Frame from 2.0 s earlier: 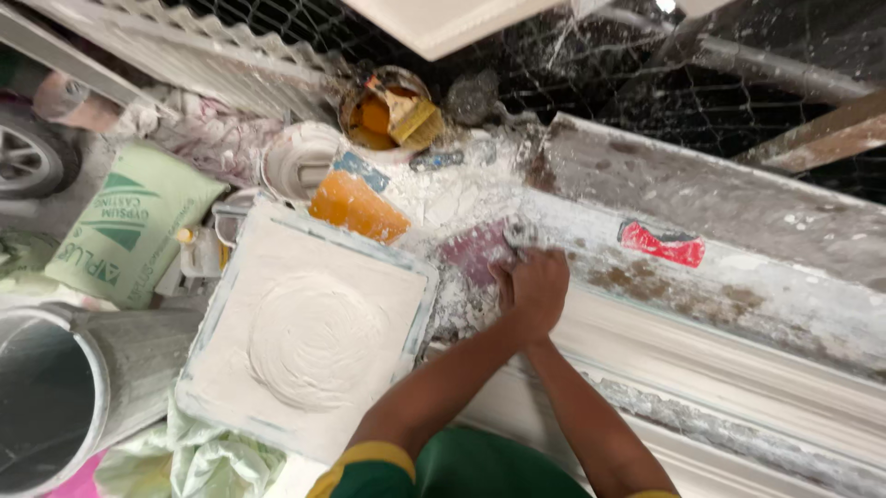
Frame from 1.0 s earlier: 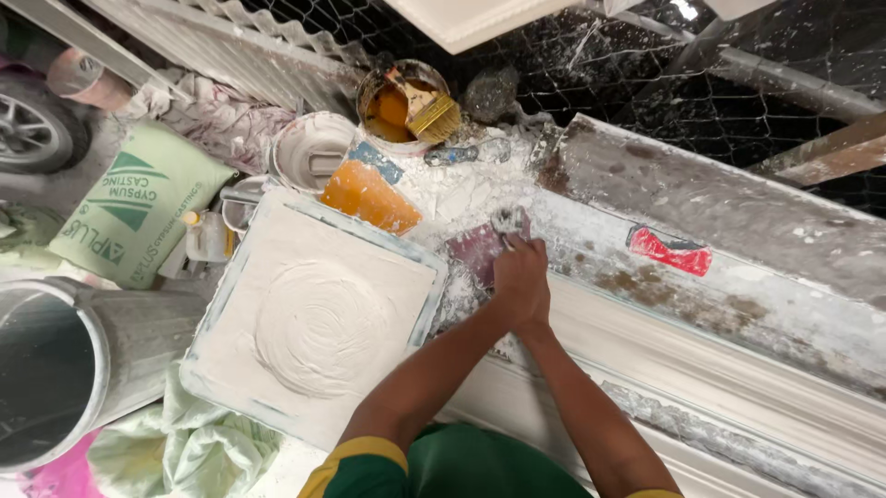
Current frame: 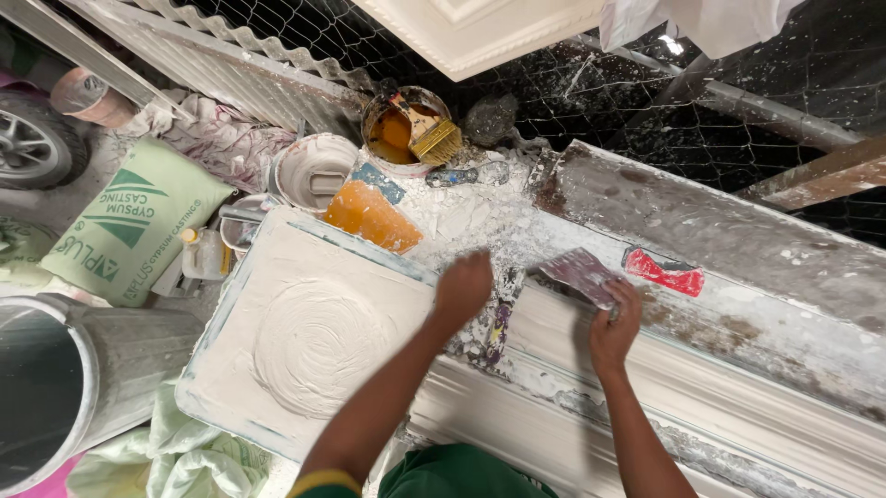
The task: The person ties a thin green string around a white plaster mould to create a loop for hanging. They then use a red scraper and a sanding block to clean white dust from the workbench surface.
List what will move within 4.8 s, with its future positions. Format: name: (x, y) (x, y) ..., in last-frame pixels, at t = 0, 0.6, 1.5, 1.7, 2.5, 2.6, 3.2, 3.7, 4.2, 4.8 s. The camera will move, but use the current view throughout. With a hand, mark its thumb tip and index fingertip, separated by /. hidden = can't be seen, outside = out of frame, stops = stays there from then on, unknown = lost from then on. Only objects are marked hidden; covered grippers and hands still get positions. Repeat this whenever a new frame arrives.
purple plastic profile scraper: (579, 275) (560, 287) (535, 242) (499, 236) (499, 195) (500, 190) (419, 205) (430, 200) (458, 180) (489, 227)
small dark brush: (451, 177) (460, 182) (582, 287) (582, 287) (574, 292) stops
left hand: (483, 265)/(483, 250) (448, 193)/(445, 172) (538, 288)/(521, 245) (469, 248)/(477, 239) (486, 193)/(479, 198) (479, 188)/(481, 187) (445, 230)/(421, 217) (457, 208)/(429, 195) (488, 192)/(458, 176) (479, 224)/(476, 229)
right hand: (602, 302)/(601, 286) (562, 314)/(577, 305) (511, 311)/(514, 285) (492, 302)/(493, 279) (556, 312)/(567, 289) stops

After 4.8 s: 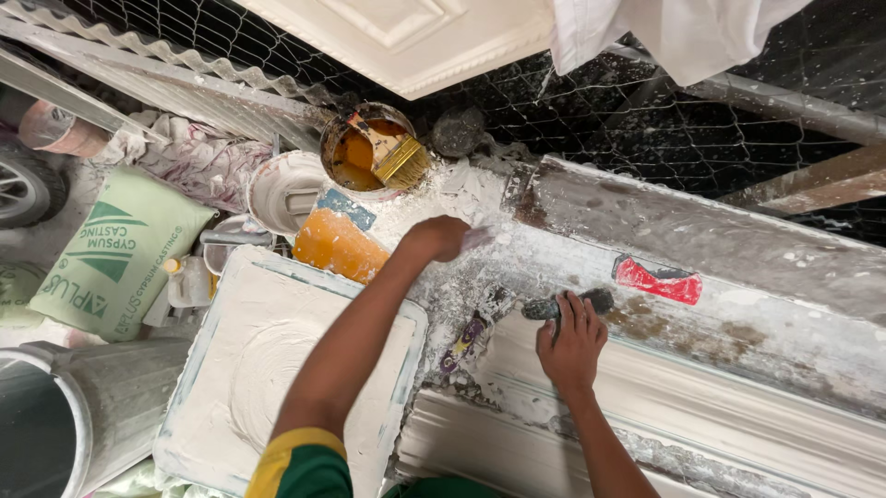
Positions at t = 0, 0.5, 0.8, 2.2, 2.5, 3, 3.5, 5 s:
purple plastic profile scraper: (475, 238) (488, 194) (499, 160) (489, 157) (423, 211) (461, 235) (428, 219) (426, 215)
small dark brush: (568, 304) (567, 305) (567, 306) (570, 305) (569, 305) (568, 305) (569, 304) (566, 208)
purple-handled putty knife: (465, 339) (465, 339) (465, 339) (465, 339) (465, 339) (465, 339) (465, 339) (439, 331)
left hand: (464, 236)/(461, 240) (470, 168)/(478, 164) (481, 194)/(478, 182) (501, 181)/(492, 167) (457, 228)/(436, 202) (441, 222)/(444, 215) (436, 222)/(451, 216) (454, 337)/(442, 317)
right hand: (550, 324)/(561, 297) (550, 324)/(561, 297) (549, 326)/(560, 298) (555, 321)/(567, 294) (554, 322)/(567, 296) (555, 321)/(567, 294) (555, 316)/(568, 289) (550, 198)/(578, 198)

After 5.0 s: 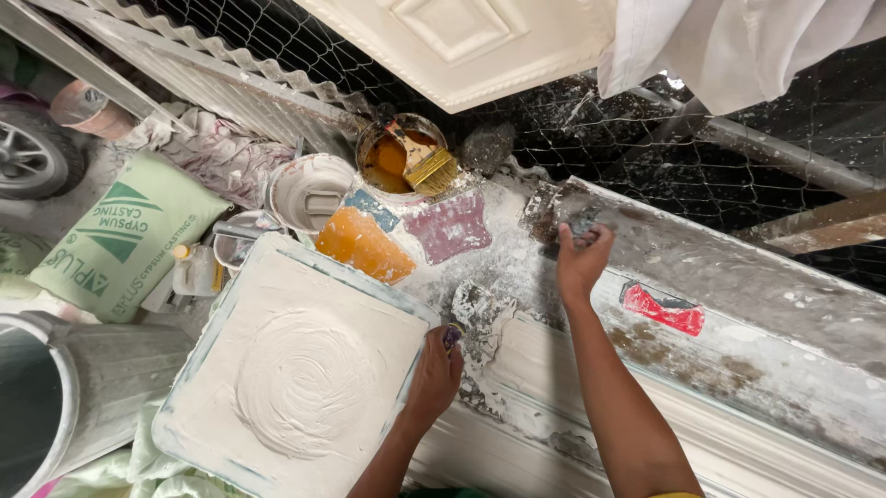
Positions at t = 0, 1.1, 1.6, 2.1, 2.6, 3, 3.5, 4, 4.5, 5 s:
red and grey scraper: (662, 308) (618, 298) (484, 222) (486, 245) stops
purple-handled putty knife: (454, 332) (442, 340) (411, 339) (354, 393) (279, 452) (235, 398) (216, 365) (222, 393) (257, 350) (231, 392)
square plaster-filled mould: (298, 375) (298, 375) (298, 375) (298, 375) (302, 377) (293, 380) (286, 383) (272, 392) (269, 380) (264, 382)
left hand: (457, 347)/(448, 327) (444, 356)/(433, 336) (414, 367)/(396, 352) (367, 413)/(346, 400) (306, 472)/(298, 461) (245, 419)/(240, 400) (225, 393)/(207, 357) (220, 435)/(237, 391) (257, 379)/(271, 351) (221, 434)/(244, 396)
right hand: (562, 223)/(588, 226) (629, 308)/(636, 303) (486, 223)/(507, 202) (445, 272)/(456, 275) (400, 373)/(389, 344) (417, 391)/(409, 363) (404, 427)/(416, 400) (334, 369)/(337, 338) (348, 373)/(350, 341) (349, 377)/(356, 345)

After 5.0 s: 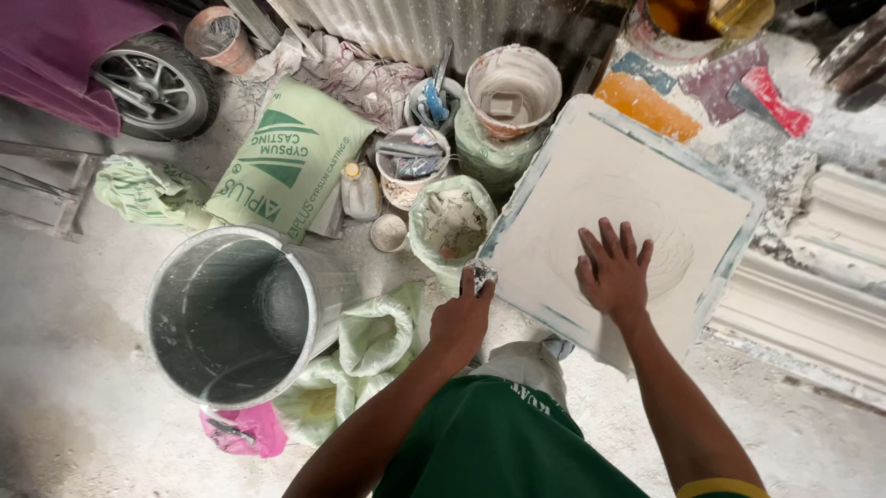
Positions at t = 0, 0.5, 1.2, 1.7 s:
purple-handled putty knife: (480, 278) (471, 279) (509, 207) (493, 229)
left hand: (473, 317)/(485, 284) (464, 309)/(483, 278) (505, 230)/(517, 212) (485, 254)/(502, 232)
right hand: (582, 262)/(583, 233) (579, 263)/(579, 236) (573, 265)/(574, 238) (569, 275)/(570, 247)

